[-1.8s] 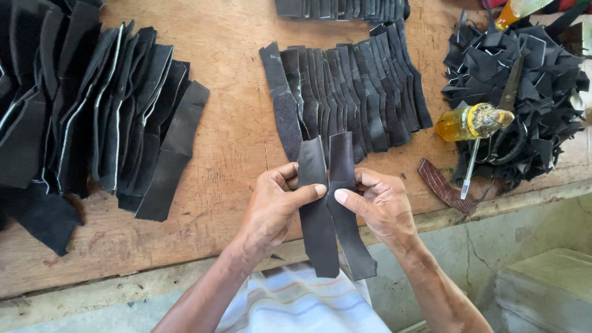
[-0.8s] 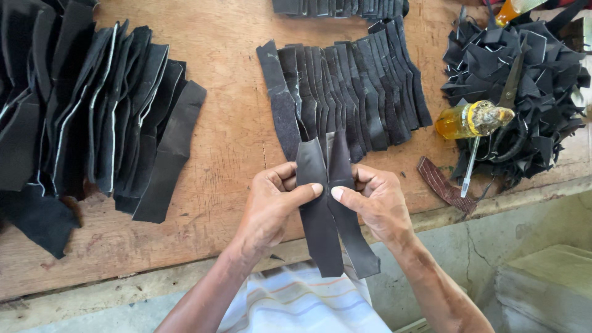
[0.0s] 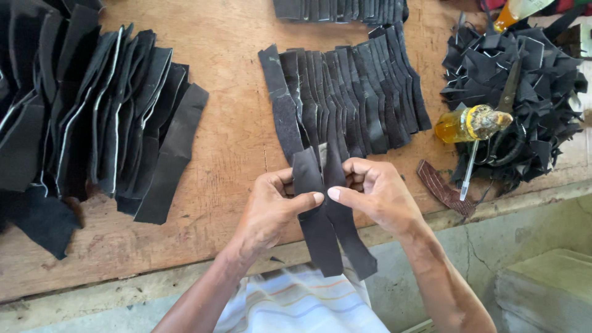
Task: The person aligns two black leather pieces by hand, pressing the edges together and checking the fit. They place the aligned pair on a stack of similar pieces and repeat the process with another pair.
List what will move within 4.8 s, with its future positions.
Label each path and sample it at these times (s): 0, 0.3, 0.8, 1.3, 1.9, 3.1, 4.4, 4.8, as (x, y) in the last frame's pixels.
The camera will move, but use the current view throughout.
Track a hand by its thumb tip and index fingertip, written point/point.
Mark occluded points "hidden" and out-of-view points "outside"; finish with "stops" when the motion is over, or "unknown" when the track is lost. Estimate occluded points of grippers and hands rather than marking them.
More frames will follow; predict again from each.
black leather strip: (340, 212) (336, 215) (337, 224) (332, 221) (331, 220) (336, 224) (341, 223) (342, 226)
left hand: (319, 199)/(322, 181) (316, 193)/(317, 175) (317, 201)/(316, 179) (317, 188)/(316, 176) (319, 194)/(320, 176) (320, 184)/(322, 170) stops
right hand: (334, 195)/(330, 184) (332, 194)/(325, 182) (332, 196)/(323, 176) (330, 188)/(324, 165) (333, 189)/(326, 171) (334, 180)/(328, 176) (343, 175)/(339, 165) (339, 178)/(336, 172)

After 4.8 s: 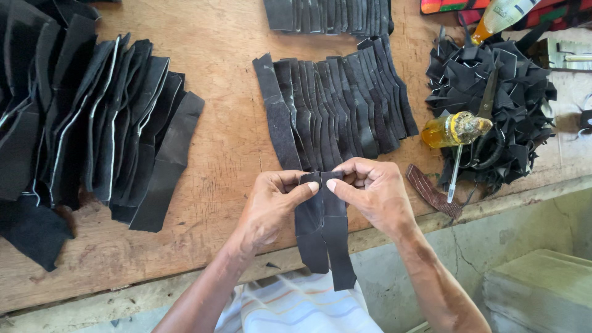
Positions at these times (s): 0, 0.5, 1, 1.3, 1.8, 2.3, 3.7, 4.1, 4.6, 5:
black leather strip: (309, 223) (311, 224) (313, 224) (313, 226) (311, 223) (312, 227) (321, 238) (316, 233) (321, 240) (313, 198)
black leather strip: (336, 230) (337, 231) (339, 232) (340, 234) (339, 231) (340, 233) (349, 240) (341, 238) (349, 244) (309, 170)
left hand: (316, 187)/(321, 185) (317, 188)/(323, 185) (320, 191)/(325, 187) (320, 191)/(326, 188) (317, 187)/(325, 186) (318, 187)/(325, 187) (320, 193)/(326, 184) (316, 198)/(316, 187) (318, 206)/(319, 194) (280, 188)/(267, 177)
right hand: (332, 184)/(329, 178) (331, 185)/(329, 180) (331, 183)/(331, 181) (332, 183)/(331, 181) (333, 182)/(331, 173) (341, 170)/(330, 177) (329, 189)/(327, 183) (329, 183)/(330, 176) (325, 200)/(328, 195) (348, 213)/(344, 166)

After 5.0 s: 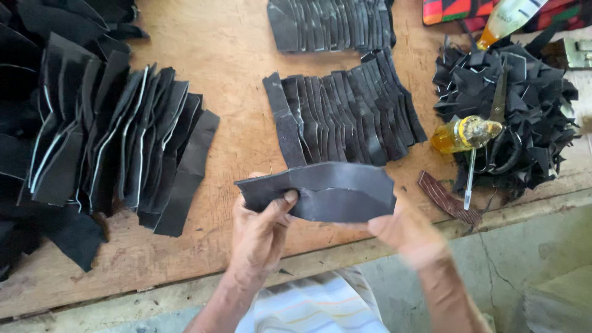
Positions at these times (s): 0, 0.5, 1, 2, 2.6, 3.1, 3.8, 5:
black leather strip: (324, 205) (343, 195) (343, 189) (349, 190) (347, 189) (346, 190) (344, 195) (343, 206)
black leather strip: (319, 179) (317, 193) (316, 192) (323, 197) (320, 193) (319, 192) (318, 196) (315, 204)
left hand: (292, 197)/(279, 186) (323, 202)/(324, 184) (324, 199)/(323, 179) (325, 194)/(322, 181) (323, 191)/(324, 174) (324, 192)/(323, 176) stops
right hand: (359, 220)/(353, 174) (348, 213)/(340, 194) (341, 199)/(337, 186) (344, 196)/(344, 178) (346, 193)/(344, 178) (346, 191)/(343, 177) (341, 197)/(337, 180) (339, 198)/(334, 178)

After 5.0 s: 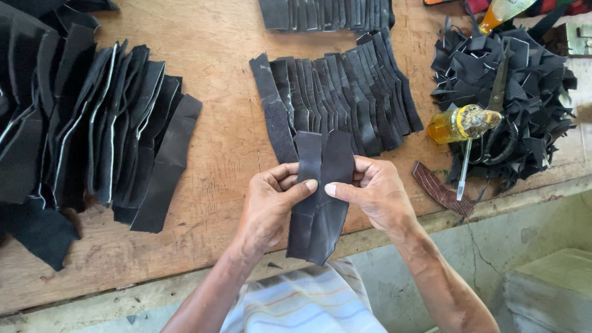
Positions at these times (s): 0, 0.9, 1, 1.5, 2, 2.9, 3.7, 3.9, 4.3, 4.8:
black leather strip: (335, 197) (337, 206) (338, 205) (340, 209) (336, 213) (336, 213) (338, 213) (342, 218) stops
black leather strip: (306, 195) (309, 204) (311, 204) (312, 208) (308, 211) (309, 212) (312, 213) (315, 219) stops
left hand: (315, 184)/(317, 169) (315, 184)/(318, 172) (315, 188)/(318, 174) (313, 182)/(313, 171) (312, 185)/(313, 171) (310, 171)/(318, 163) (313, 179)/(317, 165) (315, 179)/(319, 165) (314, 172)/(317, 162) (310, 171)/(315, 165)
right hand: (331, 189)/(326, 168) (330, 192)/(325, 180) (334, 186)/(330, 171) (332, 187)/(331, 172) (328, 189)/(326, 172) (329, 182)/(326, 169) (330, 177)/(327, 163) (331, 178)/(329, 162) (328, 178)/(324, 165) (330, 170)/(328, 159)

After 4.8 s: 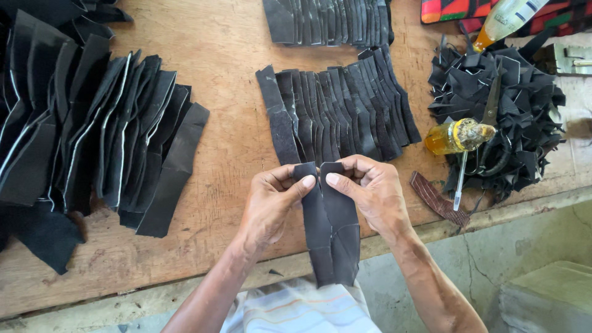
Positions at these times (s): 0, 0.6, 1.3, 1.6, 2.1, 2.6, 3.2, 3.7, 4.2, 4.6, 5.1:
left hand: (312, 180)/(316, 173) (313, 186)/(314, 171) (314, 192)/(314, 177) (314, 192)/(315, 175) (314, 192)/(315, 174) (313, 191)/(314, 173) (312, 190)/(312, 169) (310, 186)/(310, 167) (308, 191)/(309, 171) (313, 192)/(314, 172) (314, 191)/(316, 178)
right hand: (331, 179)/(329, 168) (329, 196)/(326, 177) (328, 187)/(331, 171) (328, 187)/(330, 171) (328, 187)/(330, 171) (327, 187)/(329, 171) (325, 187)/(322, 177) (325, 182)/(323, 170) (324, 188)/(319, 175) (344, 166)/(327, 166) (329, 180)/(325, 170)

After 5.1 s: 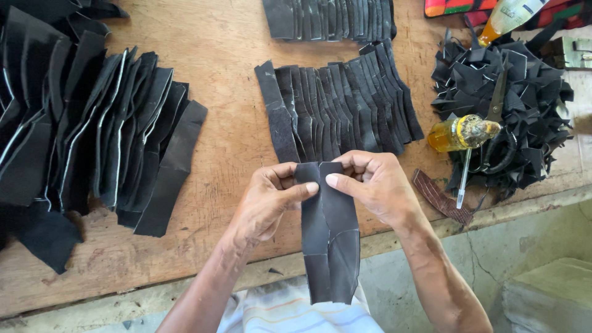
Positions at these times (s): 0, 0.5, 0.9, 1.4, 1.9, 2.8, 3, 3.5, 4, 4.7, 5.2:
black leather strip: (343, 230) (343, 232) (344, 231) (344, 233) (347, 231) (347, 229) (343, 228) (337, 221) (338, 215) (331, 187) (332, 181)
black leather strip: (315, 231) (315, 233) (316, 231) (315, 233) (319, 232) (318, 228) (315, 227) (310, 220) (312, 214) (303, 187) (306, 180)
left hand: (314, 189)/(317, 176) (315, 185)/(316, 179) (315, 178)/(318, 169) (314, 176)/(317, 170) (315, 178)/(319, 172) (316, 174)/(322, 176) (319, 179)/(321, 169) (318, 181)/(319, 173) (325, 182)/(323, 169) (310, 187)/(306, 167) (312, 194)/(314, 167)

